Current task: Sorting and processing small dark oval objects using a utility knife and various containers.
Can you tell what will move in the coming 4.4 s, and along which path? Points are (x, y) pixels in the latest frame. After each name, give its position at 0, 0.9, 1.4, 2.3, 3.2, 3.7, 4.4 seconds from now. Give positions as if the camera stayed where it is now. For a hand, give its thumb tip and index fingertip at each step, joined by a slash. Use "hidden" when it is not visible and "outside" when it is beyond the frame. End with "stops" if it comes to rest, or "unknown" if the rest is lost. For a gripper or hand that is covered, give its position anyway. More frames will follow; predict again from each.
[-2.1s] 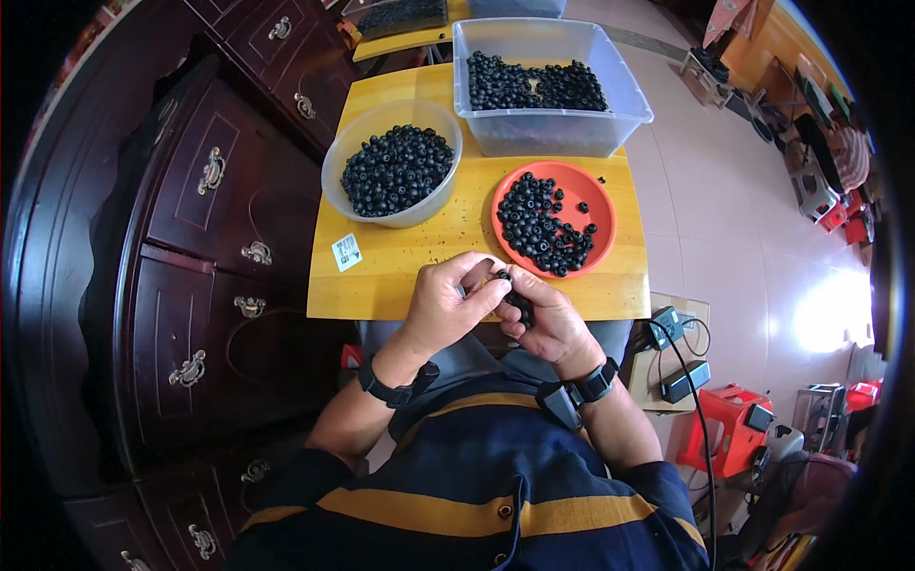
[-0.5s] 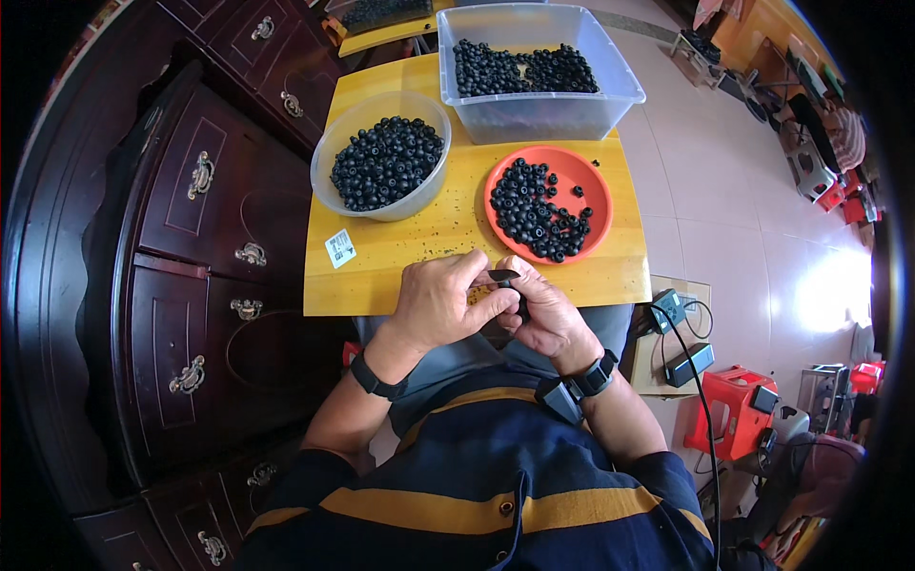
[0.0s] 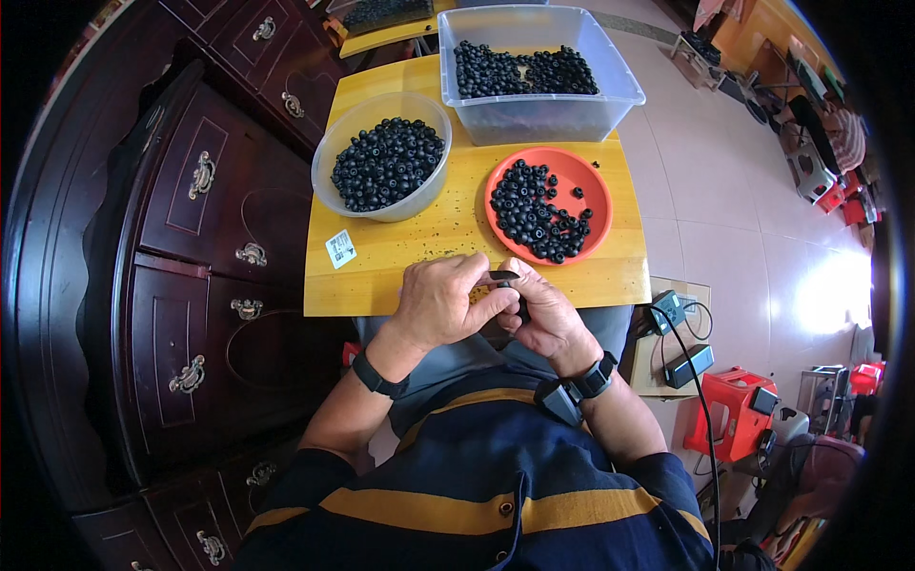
utility knife blade: (497, 276) (485, 276) (479, 258) (502, 279) (509, 319) (498, 304) hidden
handful of dark oval beads: (522, 310) (521, 303) (520, 303) (523, 313) (525, 308) (528, 302) (521, 290)
left hand: (516, 294)/(481, 282) (507, 278)/(498, 275) (499, 271)/(493, 277) (517, 303)/(482, 284) (506, 296)/(518, 275) (511, 298)/(512, 277) (426, 204)/(412, 184)
right hand: (513, 258)/(504, 271) (518, 251)/(496, 266) (516, 256)/(502, 266) (512, 264)/(499, 268) (520, 257)/(509, 273) (530, 250)/(516, 271) (535, 239)/(507, 252)

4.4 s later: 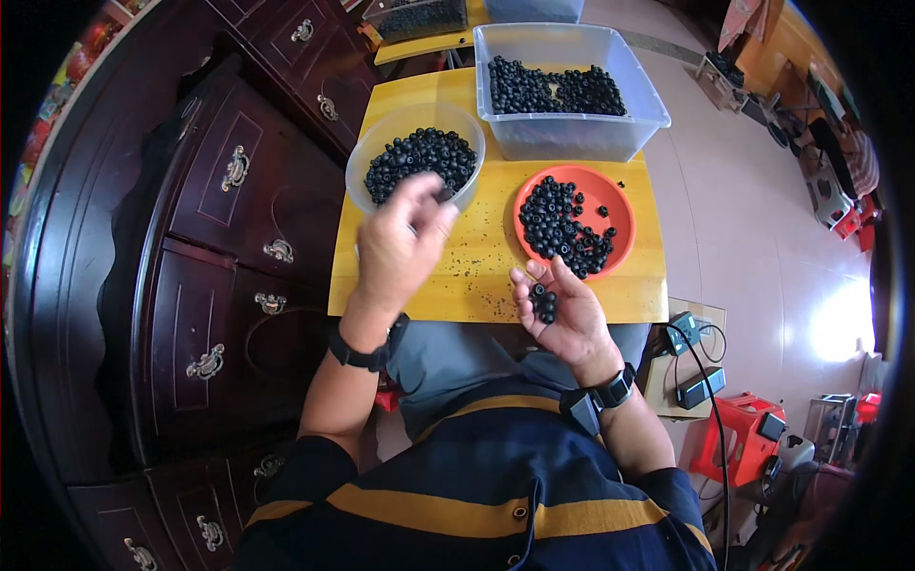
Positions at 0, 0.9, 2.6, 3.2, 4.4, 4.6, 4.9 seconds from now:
utility knife blade: hidden (553, 321) (501, 285) (499, 274) (415, 185) (490, 258) (523, 299)
left hand: (458, 213)/(444, 194) (547, 330)/(548, 311) (527, 298)/(530, 289) (523, 286)/(526, 285) (456, 195)/(440, 165) (496, 268)/(496, 244) (517, 303)/(526, 280)
right hand: (559, 254)/(531, 264) (560, 264)/(533, 266) (554, 273)/(536, 282) (540, 281)/(535, 286) (552, 267)/(522, 271) (557, 261)/(519, 261) (558, 263)/(518, 264)

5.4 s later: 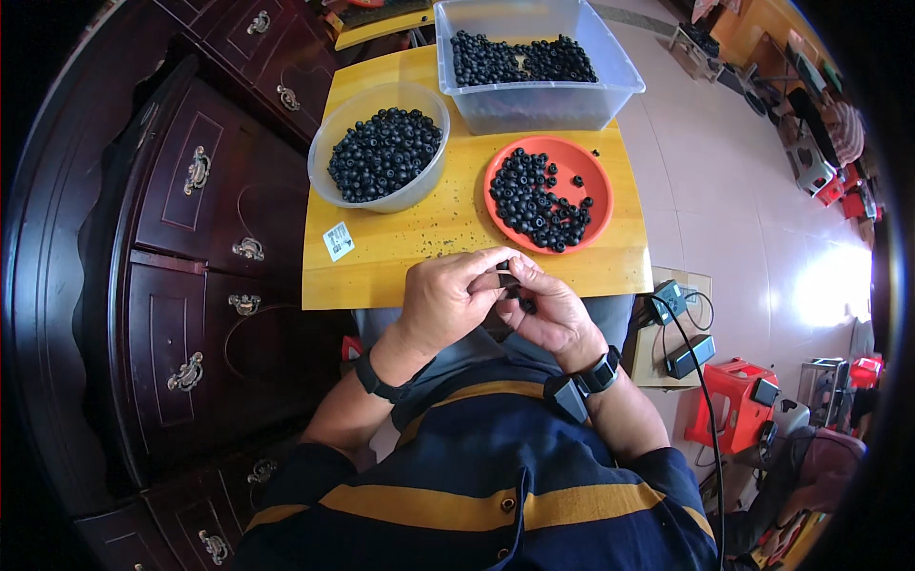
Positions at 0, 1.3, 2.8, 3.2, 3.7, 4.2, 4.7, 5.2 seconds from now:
utility knife blade: (500, 281) (506, 264) (503, 266) (414, 154) (504, 291) (499, 268) (495, 291) (506, 307)
handful of dark oval beads: (522, 298) (529, 301) (525, 305) (506, 304) (511, 314) (523, 303) stops
left hand: (502, 274)/(510, 248) (523, 286)/(487, 268) (504, 274)/(488, 270) (428, 170)/(407, 145) (502, 295)/(495, 283) (502, 276)/(502, 262) (502, 274)/(504, 260) (506, 279)/(512, 258)
right hand: (518, 258)/(505, 256) (521, 264)/(515, 260) (516, 262)/(507, 266) (516, 259)/(486, 267) (512, 260)/(479, 269) (517, 260)/(505, 260) (521, 250)/(513, 256) (525, 253)/(516, 257)

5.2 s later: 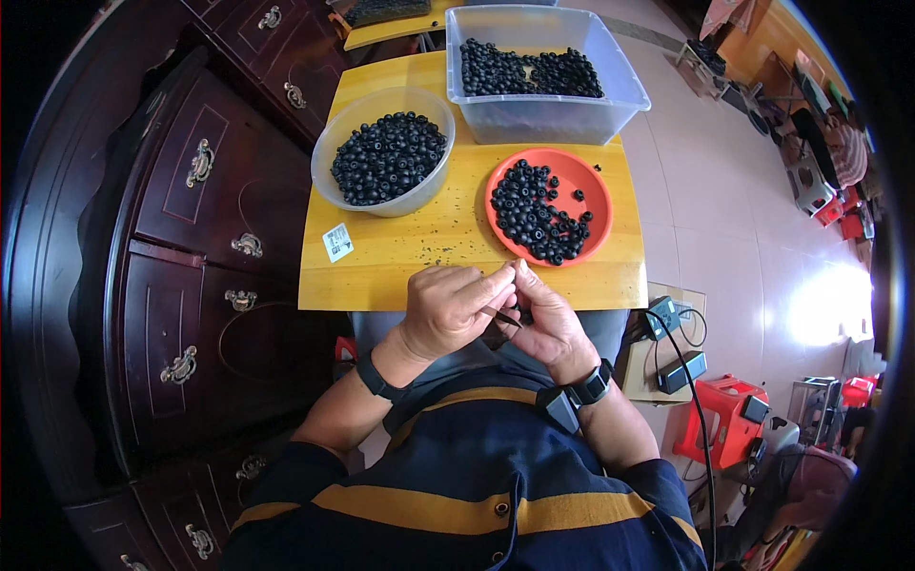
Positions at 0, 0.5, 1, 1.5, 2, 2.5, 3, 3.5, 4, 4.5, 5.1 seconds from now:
utility knife blade: (502, 317) (492, 272) (506, 282) (506, 287) (501, 286) (476, 244) (506, 296) (507, 295) (499, 281) (503, 286) (496, 331)
left hand: (503, 289)/(510, 269) (515, 291)/(483, 279) (521, 305)/(485, 284) (520, 305)/(484, 291) (515, 294)/(509, 271) (476, 251)/(469, 246) (502, 304)/(504, 283) (507, 307)/(510, 290) (505, 291)/(500, 278) (506, 296)/(506, 274) (499, 292)/(506, 278)
right hand: (523, 264)/(513, 267) (526, 266)/(513, 272) (521, 273)/(512, 281) (520, 271)/(513, 280) (521, 263)/(511, 273) (519, 265)/(504, 272) (528, 258)/(489, 260) (529, 261)/(497, 264) (517, 273)/(507, 279) stops

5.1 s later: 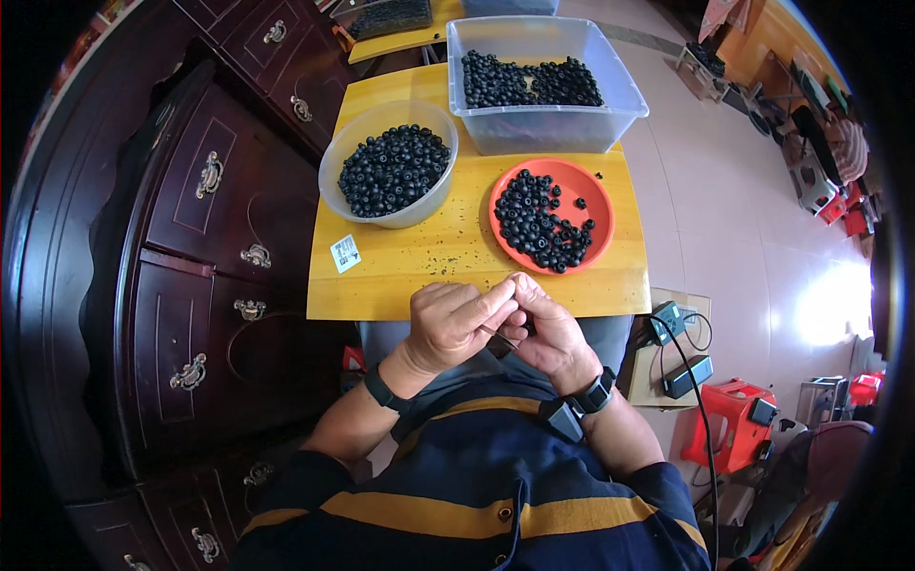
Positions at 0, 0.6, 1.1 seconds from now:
utility knife blade: (500, 338) (495, 279) (509, 282)
left hand: (503, 300)/(509, 286) (517, 297)/(493, 277) (528, 301)/(498, 283)

